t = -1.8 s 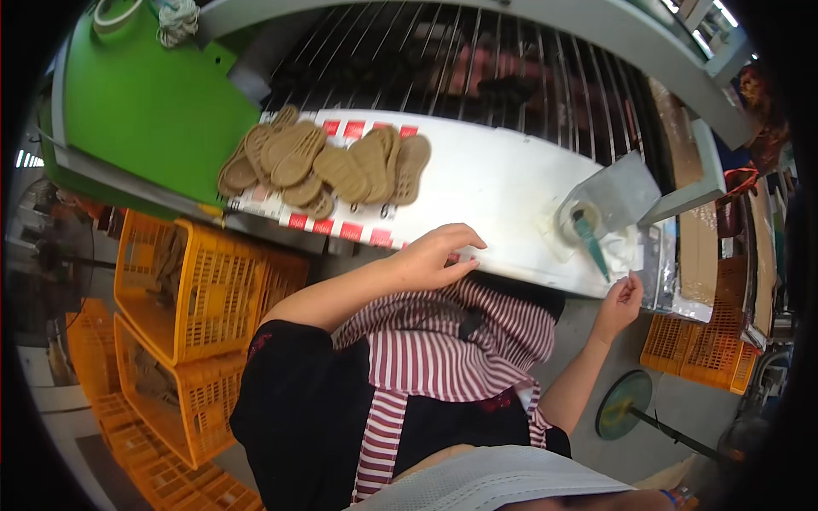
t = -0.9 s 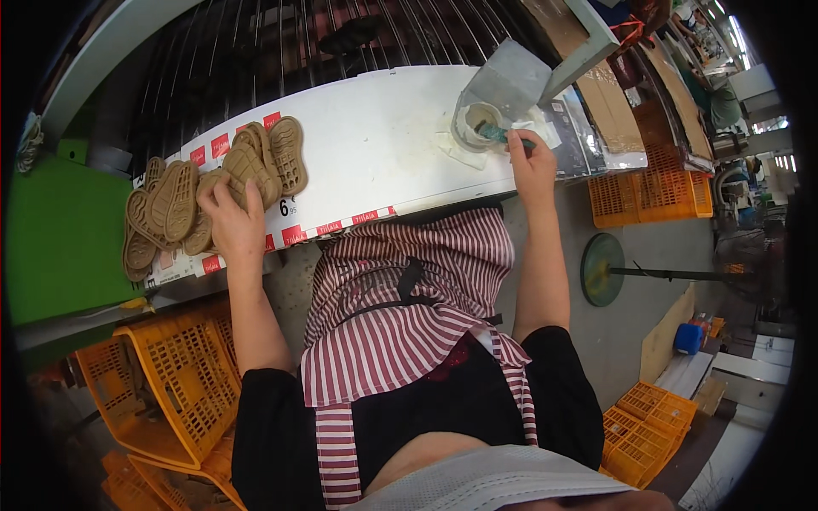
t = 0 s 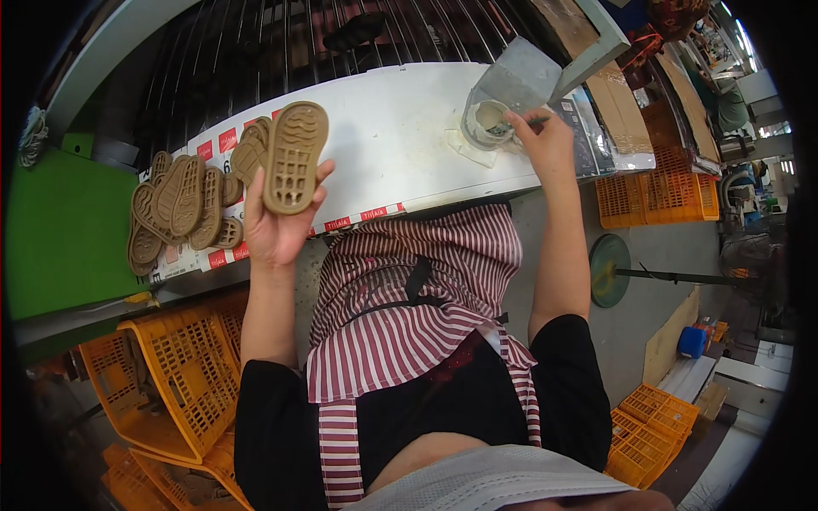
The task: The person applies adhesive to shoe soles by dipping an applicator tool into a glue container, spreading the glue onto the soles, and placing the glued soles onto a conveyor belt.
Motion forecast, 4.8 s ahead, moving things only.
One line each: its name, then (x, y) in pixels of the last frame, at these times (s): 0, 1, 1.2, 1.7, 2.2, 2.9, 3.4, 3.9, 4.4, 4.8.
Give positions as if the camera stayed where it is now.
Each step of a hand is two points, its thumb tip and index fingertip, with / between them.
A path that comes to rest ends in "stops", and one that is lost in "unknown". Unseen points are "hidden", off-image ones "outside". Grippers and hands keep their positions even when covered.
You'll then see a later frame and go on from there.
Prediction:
green glue brush: (518, 124) (525, 136) (525, 135) (489, 155) (454, 173) (433, 186) (465, 180) (491, 185) (470, 187) (474, 167)
tan rubber shoe sole: (295, 158) (342, 155) (342, 135) (382, 141) (399, 156) (403, 167) (439, 200) (426, 170) (436, 191) (423, 189)
left hand: (255, 169)/(288, 138) (340, 169)/(364, 141) (365, 157)/(359, 115) (423, 151)/(364, 98) (437, 164)/(426, 128) (441, 186)/(443, 161) (446, 242)/(456, 200) (420, 189)/(437, 155) (409, 171)/(450, 178) (390, 170)/(436, 179)
right hand: (507, 116)/(525, 122) (520, 126)/(525, 133) (523, 127)/(530, 134) (497, 162)/(508, 150) (451, 180)/(467, 163) (433, 198)/(441, 173) (479, 163)/(467, 162) (512, 168)/(496, 165) (483, 168)/(469, 165) (483, 160)/(470, 157)

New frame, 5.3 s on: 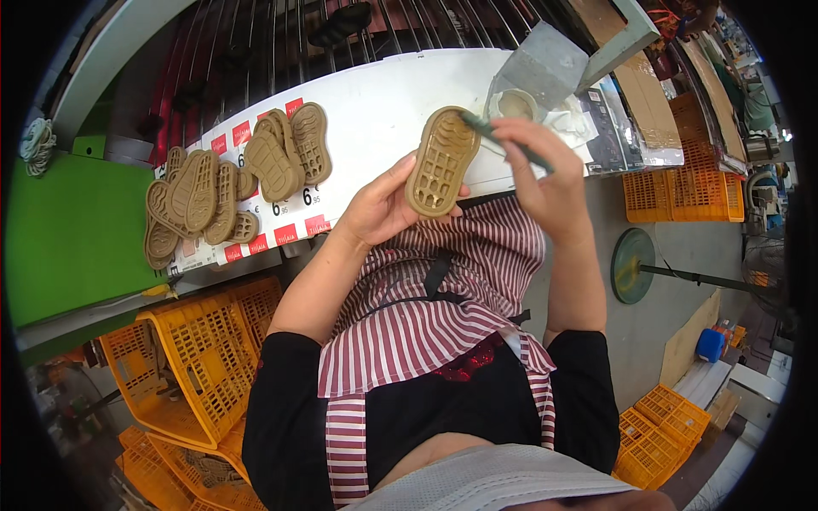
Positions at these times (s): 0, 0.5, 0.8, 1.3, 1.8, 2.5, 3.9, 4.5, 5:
green glue brush: (505, 141) (567, 165) (581, 197) (567, 179) (541, 186) (559, 128) (493, 167) (437, 203) (456, 190)
tan rubber shoe sole: (442, 162) (388, 94) hidden hidden hidden hidden hidden hidden hidden
tan rubber shoe sole: (271, 165) (271, 165) (271, 165) (271, 165) (258, 161) (364, 142) (419, 166) (424, 164) (430, 183)
left hand: (404, 153)/(451, 151) (331, 99)/(400, 82) unknown
right hand: (513, 144)/(505, 131) (589, 174)/(583, 160) (599, 201)/(592, 187) (585, 185)/(578, 172) (561, 187)/(553, 173) (558, 123)/(563, 122) (489, 177)/(504, 163) (427, 214)/(442, 194) (462, 198)/(463, 174)

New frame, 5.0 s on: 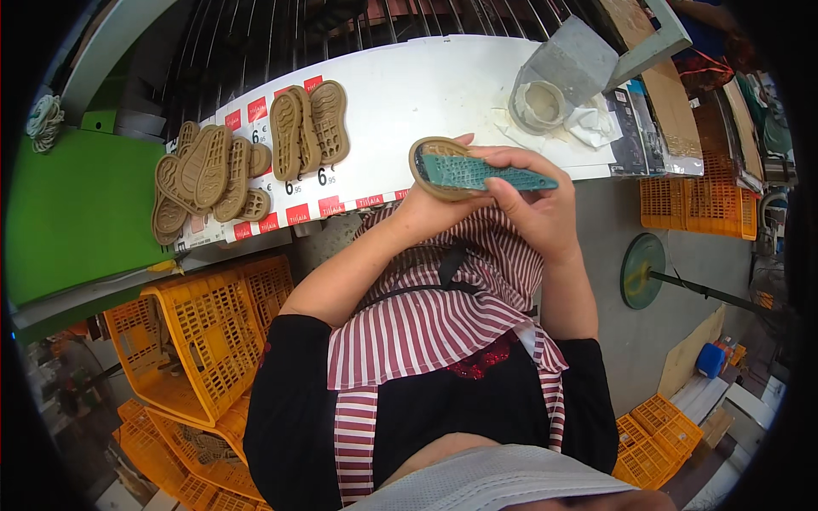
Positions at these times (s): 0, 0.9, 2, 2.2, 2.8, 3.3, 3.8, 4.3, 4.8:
green glue brush: (483, 175) (537, 184) (564, 131) (566, 132) (582, 137) (609, 123) (607, 126) (599, 122) (587, 100)
tan rubber shoe sole: (450, 167) (460, 163) (471, 156) (476, 151) (482, 108) (511, 103) (521, 110) (499, 107) (482, 68)
left hand: (494, 199)/(494, 155) (459, 191)/(479, 145) (425, 137)/(478, 149) (430, 136)/(481, 144) (430, 113)/(472, 114) (442, 108)/(480, 101) (451, 112)/(486, 106) (433, 113)/(470, 104) (427, 88)/(462, 80)
right hand: (489, 184)/(491, 159) (557, 171)/(543, 161) (579, 127)/(569, 117) (575, 136)/(570, 122) (598, 141)/(587, 125) (629, 128)/(625, 118) (626, 131)/(621, 121) (620, 129)/(615, 119) (609, 105)/(603, 96)

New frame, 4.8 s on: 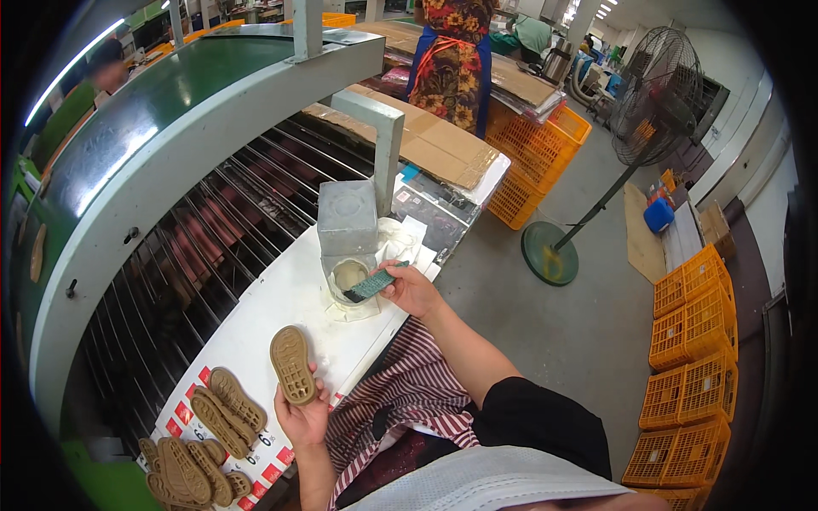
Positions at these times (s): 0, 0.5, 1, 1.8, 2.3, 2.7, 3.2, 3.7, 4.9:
green glue brush: (374, 284) (382, 280) (407, 294) (414, 285) (417, 300) (424, 303) (462, 296) (496, 254) (330, 407)
tan rubber shoe sole: (293, 364) (296, 363) (309, 384) (292, 403) (288, 404) (279, 386) (245, 31) (323, 17) hidden
left hand: (280, 384)/(293, 361) (282, 383)/(295, 360) (291, 399)/(303, 375) (282, 410)/(294, 388) (280, 411)/(291, 388) (260, 396)/(281, 365) (194, 56)/(232, 37) (423, 274)/(422, 260) (328, 416)/(334, 414)
right hand: (391, 269)/(382, 266) (398, 266)/(390, 263) (429, 281)/(421, 277) (432, 286)/(425, 281) (436, 300)/(430, 297) (445, 298)/(439, 295) (484, 284)/(477, 280) (515, 251)/(508, 246) (437, 312)/(432, 306)

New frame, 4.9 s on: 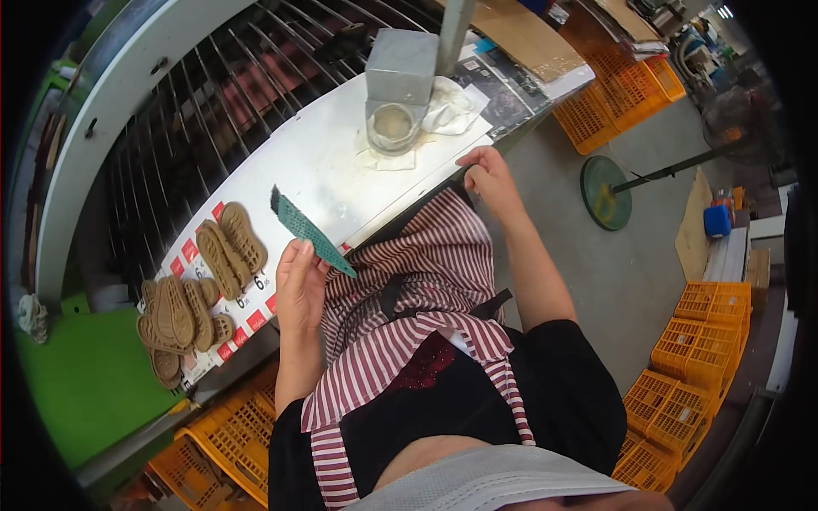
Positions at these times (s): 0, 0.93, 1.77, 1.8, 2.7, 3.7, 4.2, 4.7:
green glue brush: (311, 234) (294, 260) (323, 269) (322, 272) (396, 177) (385, 149) (383, 155) (384, 160)
tan rubber shoe sole: (219, 263) (219, 263) (219, 263) (219, 263) (219, 263) (210, 288) (195, 291) (221, 282)
left hand: (306, 243)/(313, 243) (293, 272)/(299, 270) (315, 276)/(329, 276) (318, 279)/(333, 280) (212, 290)/(197, 292) (196, 310)/(194, 303) (174, 324)/(170, 310) (183, 325)/(201, 297)
right hand: (468, 170)/(464, 163) (436, 166)/(438, 175) (330, 304)/(317, 278) (331, 303)/(318, 278) (411, 176)/(405, 168) (376, 147)/(390, 143) (374, 151)/(388, 148) (374, 156)/(389, 153)

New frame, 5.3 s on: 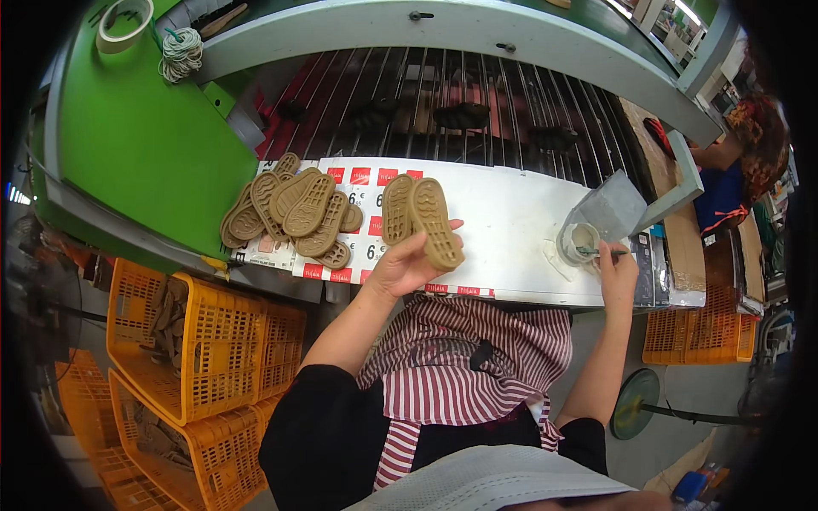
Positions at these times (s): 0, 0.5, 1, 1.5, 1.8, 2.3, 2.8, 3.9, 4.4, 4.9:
green glue brush: (603, 252) (606, 257) (604, 253) (606, 258) (589, 264) (551, 265) (523, 275) (554, 287) (560, 289) (543, 289)
tan rubber shoe sole: (435, 224) (460, 227) (472, 224) (494, 221) (502, 232) (510, 247) (510, 249) (529, 297) (521, 270) (519, 283)
left hand: (420, 230)/(456, 222) (475, 261)/(475, 211) (492, 255)/(481, 201) (515, 242)/(496, 190) (524, 249)/(503, 200) (530, 260)/(513, 214) (527, 266)/(517, 223) (517, 327)/(536, 304) (516, 279)/(533, 263) (507, 265)/(529, 278)
right hand: (603, 243)/(603, 252) (610, 248)/(610, 254) (607, 246)/(607, 252) (610, 258)/(609, 260) (592, 272)/(598, 266) (546, 273)/(560, 263) (518, 283)/(530, 272) (567, 281)/(559, 276) (576, 283)/(568, 276) (558, 281)/(547, 276)

